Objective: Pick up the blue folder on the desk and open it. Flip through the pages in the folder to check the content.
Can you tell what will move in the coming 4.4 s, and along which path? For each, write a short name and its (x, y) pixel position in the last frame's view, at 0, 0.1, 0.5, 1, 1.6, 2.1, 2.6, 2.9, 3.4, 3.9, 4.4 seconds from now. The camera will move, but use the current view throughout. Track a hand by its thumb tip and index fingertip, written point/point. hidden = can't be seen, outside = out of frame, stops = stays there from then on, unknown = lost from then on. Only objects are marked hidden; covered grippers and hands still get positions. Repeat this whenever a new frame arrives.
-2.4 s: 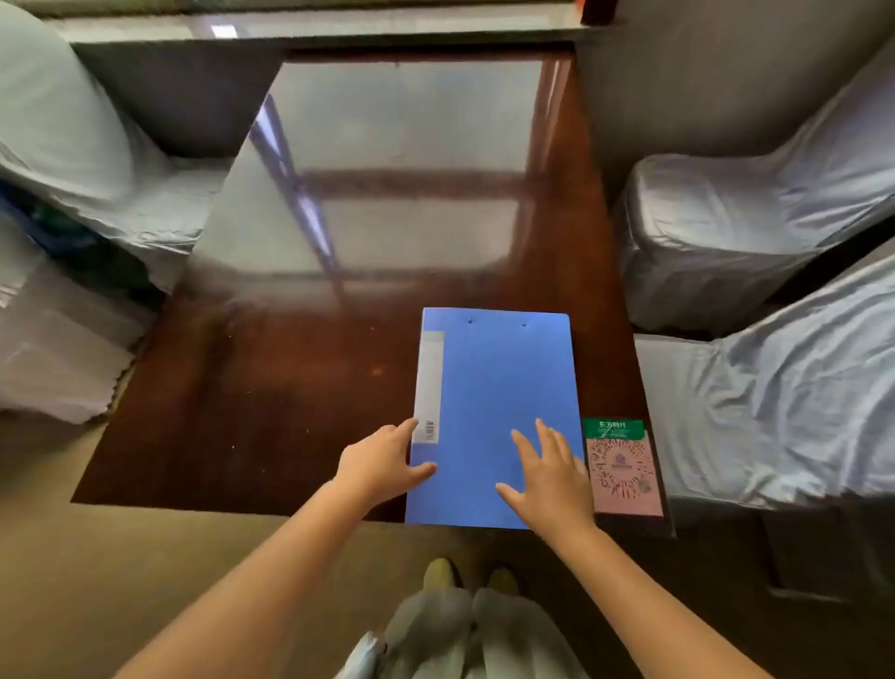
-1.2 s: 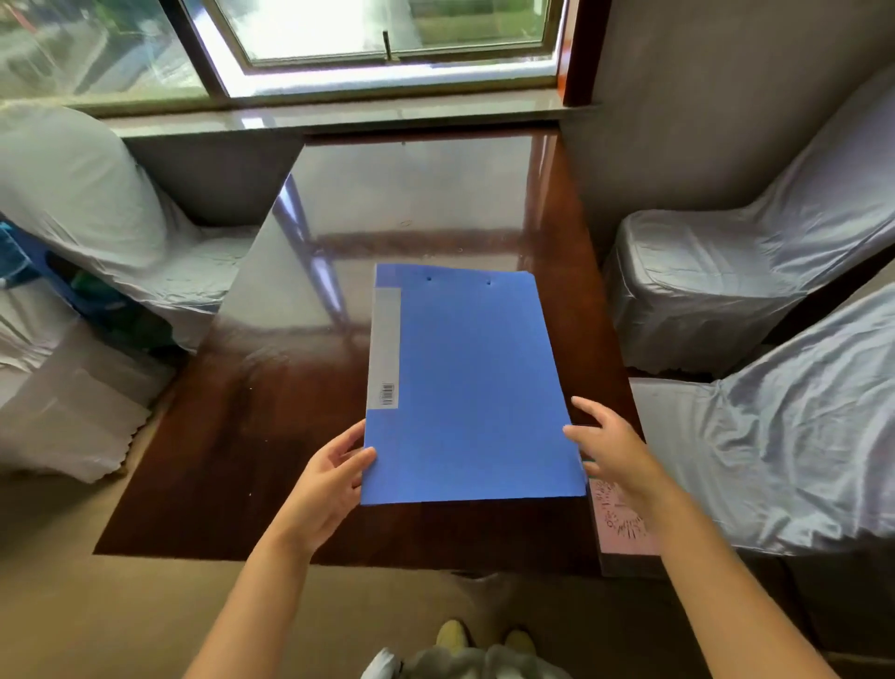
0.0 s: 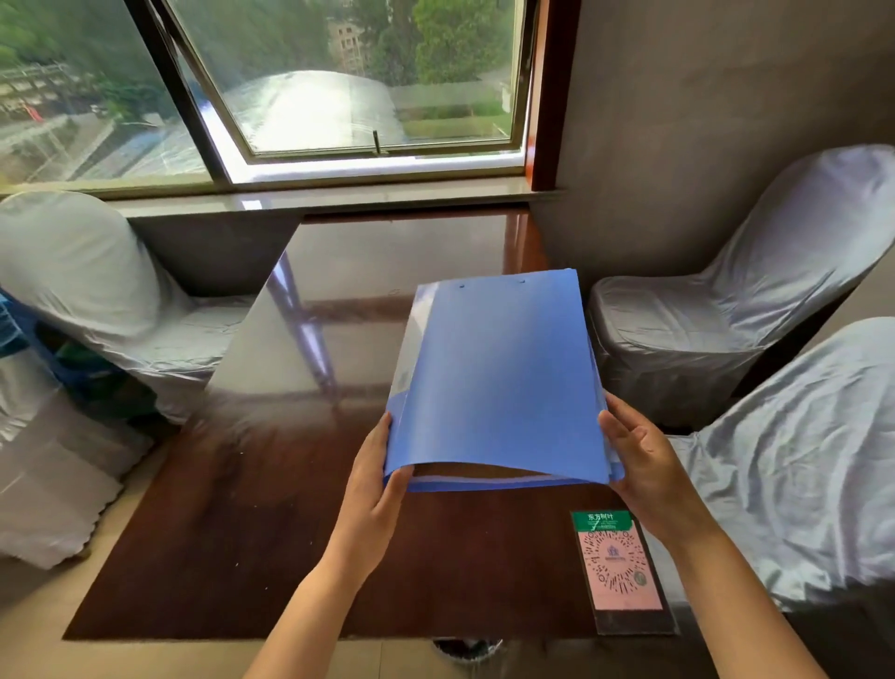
blue folder with menu pages: (499, 378) (500, 379) (434, 349) (420, 366) (406, 357) (407, 357) (418, 350) (418, 346) (416, 343) (407, 344) (409, 348)
left hand: (415, 457)/(387, 409) (393, 449)/(389, 408) (396, 441)/(400, 428) (400, 479)/(390, 453) (404, 478)/(392, 466) (406, 479)/(394, 460) (414, 480)/(413, 447) (405, 474)/(398, 440) (401, 471)/(391, 436) (394, 470)/(383, 435) (404, 475)/(403, 446)
right hand: (595, 414)/(577, 381) (595, 426)/(583, 389) (628, 437)/(631, 398) (622, 464)/(634, 385) (561, 403)/(573, 358) (472, 408)/(548, 359) (411, 447)/(408, 374) (621, 427)/(667, 345) (631, 422)/(625, 410) (619, 364)/(604, 340) (395, 407)/(396, 351)

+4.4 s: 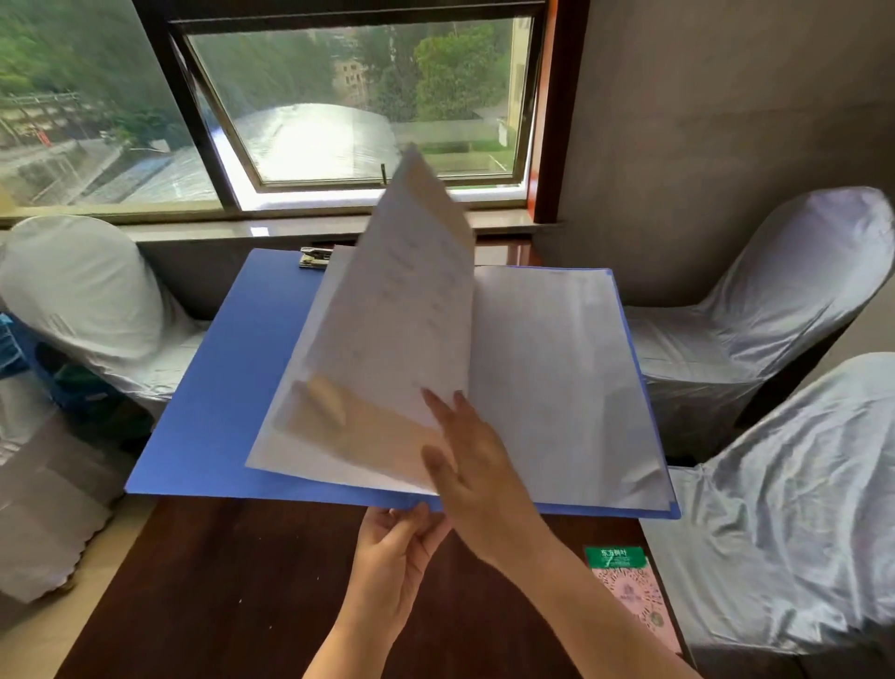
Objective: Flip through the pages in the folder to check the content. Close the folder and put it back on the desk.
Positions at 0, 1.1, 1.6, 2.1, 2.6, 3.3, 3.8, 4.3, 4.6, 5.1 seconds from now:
blue folder with menu pages: (431, 381) (433, 378) (425, 377) (431, 381) (416, 371) (424, 378) (400, 367) (381, 376) (486, 382) (499, 411)
left hand: (424, 510)/(423, 479) (411, 503)/(402, 465) (407, 502)/(398, 465) (422, 505)/(415, 465) (413, 510)/(413, 474) (406, 512)/(394, 475) (388, 503)/(387, 474) unknown
right hand: (420, 440)/(421, 384) (647, 449)/(640, 437) (665, 394)/(646, 366) (443, 433)/(455, 362) (407, 487)/(395, 433) (630, 447)/(637, 401) (606, 455)/(613, 408) (604, 446)/(607, 395) (616, 419)/(592, 387) (607, 450)/(596, 431)

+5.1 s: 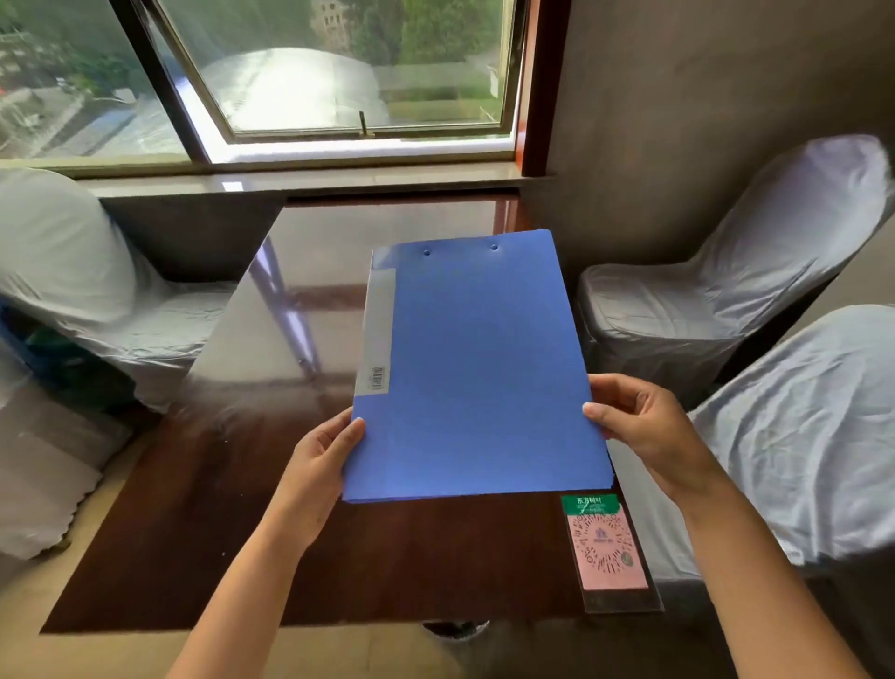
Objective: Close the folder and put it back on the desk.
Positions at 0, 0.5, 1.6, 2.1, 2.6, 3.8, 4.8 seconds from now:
blue folder with menu pages: (473, 364) (467, 460) (466, 472) (478, 484) (483, 489) stops
left hand: (366, 423)/(382, 406) (384, 522)/(401, 497) (425, 635)/(435, 567) (433, 637)/(446, 586) (429, 638)/(447, 580) (430, 640)/(441, 589) (445, 611)/(439, 598)
right hand: (581, 401)/(571, 383) (544, 494)/(545, 485) (519, 620)/(519, 552) (547, 630)/(539, 575) (556, 629)/(546, 579) (561, 626)/(549, 584) (660, 585)/(665, 580)

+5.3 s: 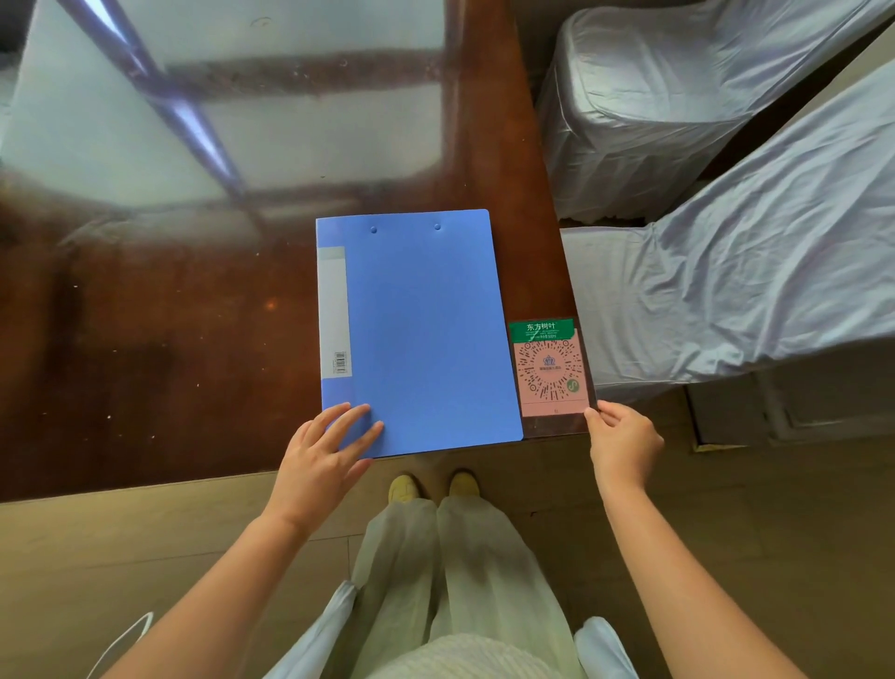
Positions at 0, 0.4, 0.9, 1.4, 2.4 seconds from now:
left hand: (375, 442)/(368, 439) (374, 441)/(366, 443) (374, 443)/(365, 446) (374, 442)/(365, 445) (372, 461)/(369, 438)

